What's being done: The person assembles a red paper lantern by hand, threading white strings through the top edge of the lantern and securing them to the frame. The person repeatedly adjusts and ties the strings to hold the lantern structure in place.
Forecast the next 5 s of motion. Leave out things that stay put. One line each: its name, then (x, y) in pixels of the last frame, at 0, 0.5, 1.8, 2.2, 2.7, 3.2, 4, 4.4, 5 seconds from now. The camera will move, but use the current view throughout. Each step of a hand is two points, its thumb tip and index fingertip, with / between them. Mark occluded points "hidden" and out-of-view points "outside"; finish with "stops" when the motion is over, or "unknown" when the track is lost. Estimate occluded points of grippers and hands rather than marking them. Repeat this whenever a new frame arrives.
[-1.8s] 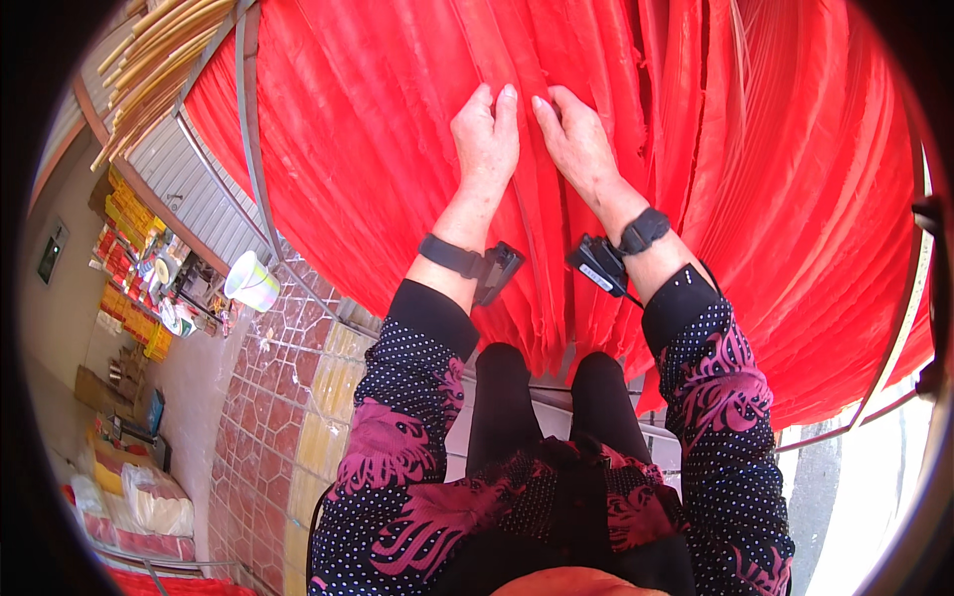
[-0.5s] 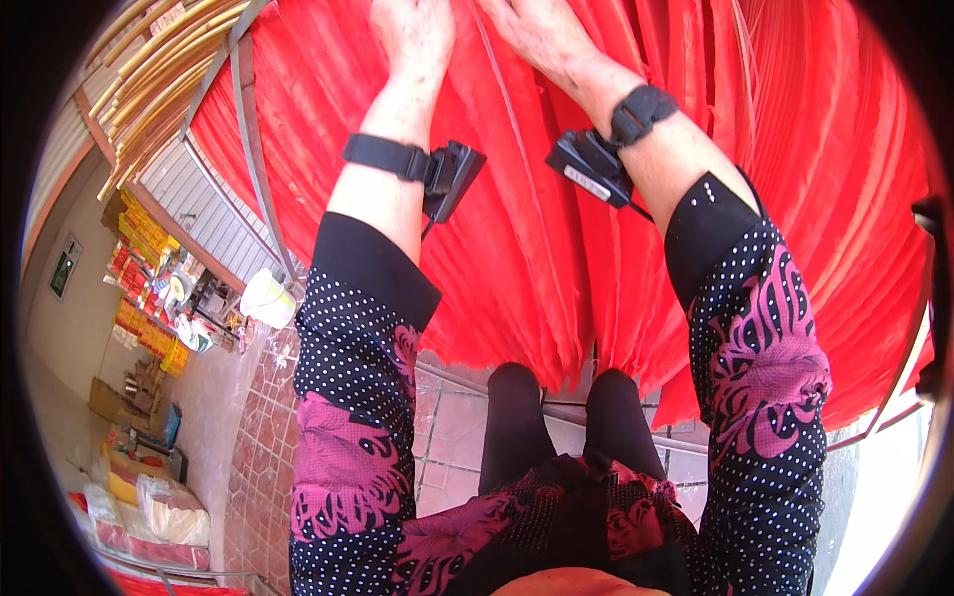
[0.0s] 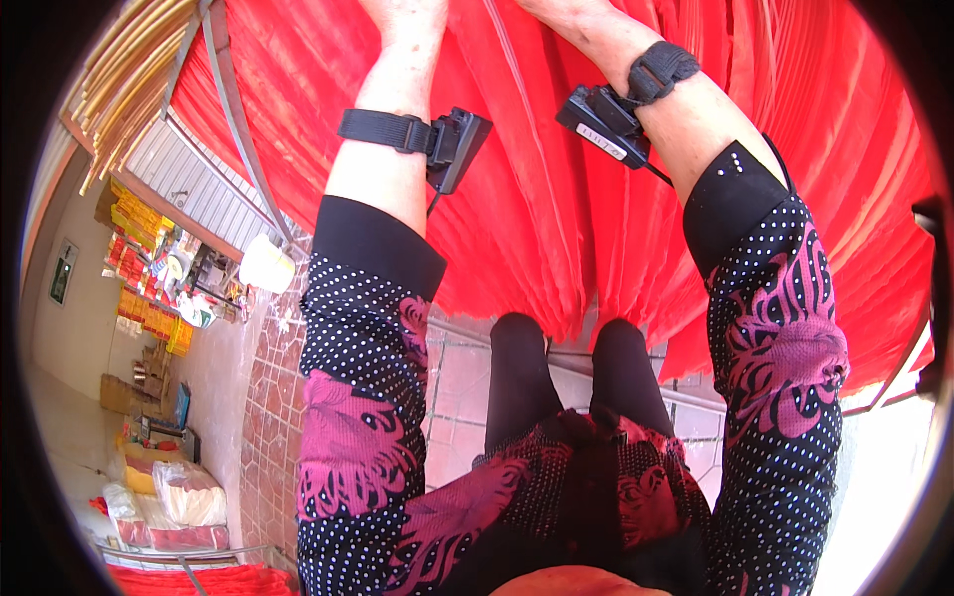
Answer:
red pleated lantern sheets: (529, 104) (539, 101) (572, 153) (594, 165) (601, 188) (603, 200) (596, 197) (600, 156) (586, 120)
left hand: outside (510, 79)/(505, 73) (548, 192)/(546, 204) (574, 201)/(573, 201) (573, 210)/(569, 216) (564, 227)/(553, 232) (554, 242)/(550, 246) (585, 261)/(579, 266) (599, 265)/(594, 269)
right hand: outside (525, 87)/(535, 76) (591, 176)/(597, 174) (603, 205)/(606, 207) (618, 203)/(620, 215) (619, 214)/(621, 221) (622, 225)/(621, 232) (611, 241)/(614, 249) (600, 251)/(600, 251)

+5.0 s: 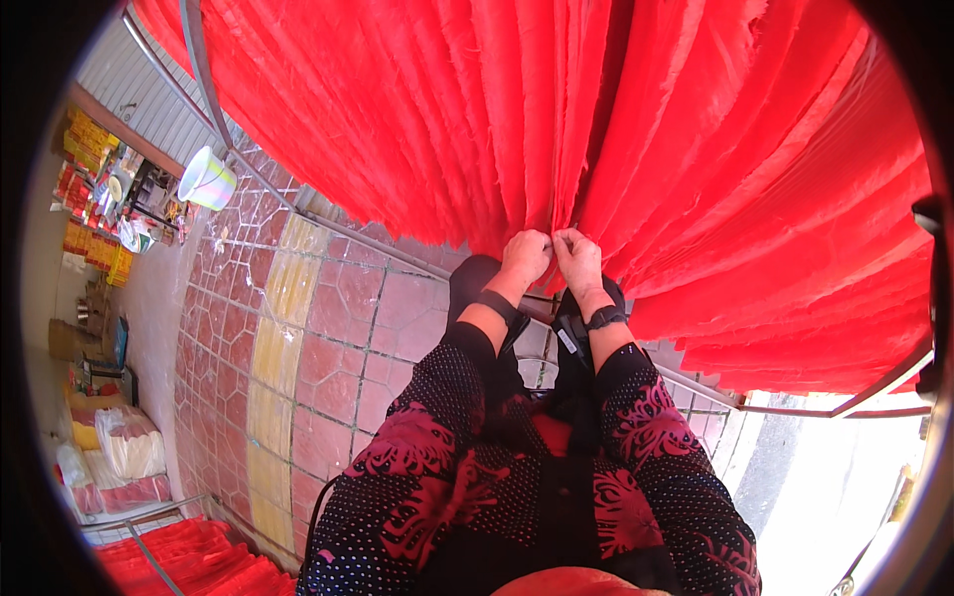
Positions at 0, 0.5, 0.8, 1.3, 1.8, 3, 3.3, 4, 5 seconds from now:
red pleated lantern sheets: (574, 112) (601, 114) (612, 141) (610, 153) (610, 164) (597, 174) (593, 177) (590, 182) (580, 189)
left hand: (551, 247)/(545, 249) (563, 272)/(556, 273) (569, 285)/(564, 286) (569, 286)/(565, 287) (578, 240)/(574, 228) (574, 221)/(574, 220) (564, 213)/(565, 213) (544, 204)/(543, 203) (539, 201)/(541, 204)
right hand: (555, 238)/(554, 236) (570, 234)/(578, 241) (581, 243)/(602, 225) (591, 225)/(604, 221) (589, 233)/(587, 230) (580, 232)/(575, 232) (589, 230)/(582, 229) (604, 226)/(602, 229) (600, 227)/(599, 227)

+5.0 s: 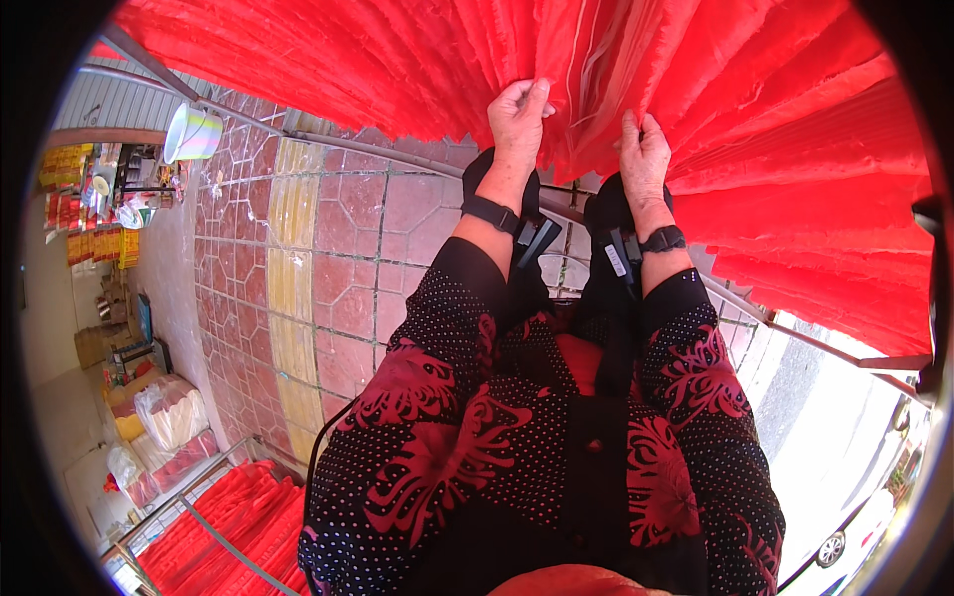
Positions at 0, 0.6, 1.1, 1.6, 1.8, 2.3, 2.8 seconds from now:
left hand: (545, 82)/(548, 85) (541, 83)/(544, 86) (536, 81)/(537, 82) (568, 94)/(549, 81) (606, 123)/(571, 85) (566, 100)/(558, 81) (559, 95)/(552, 81)
right hand: (625, 112)/(623, 112) (635, 109)/(624, 118) (628, 111)/(618, 122) (599, 126)/(605, 124) (593, 131)/(599, 125) (615, 117)/(628, 120) (624, 120)/(636, 122)

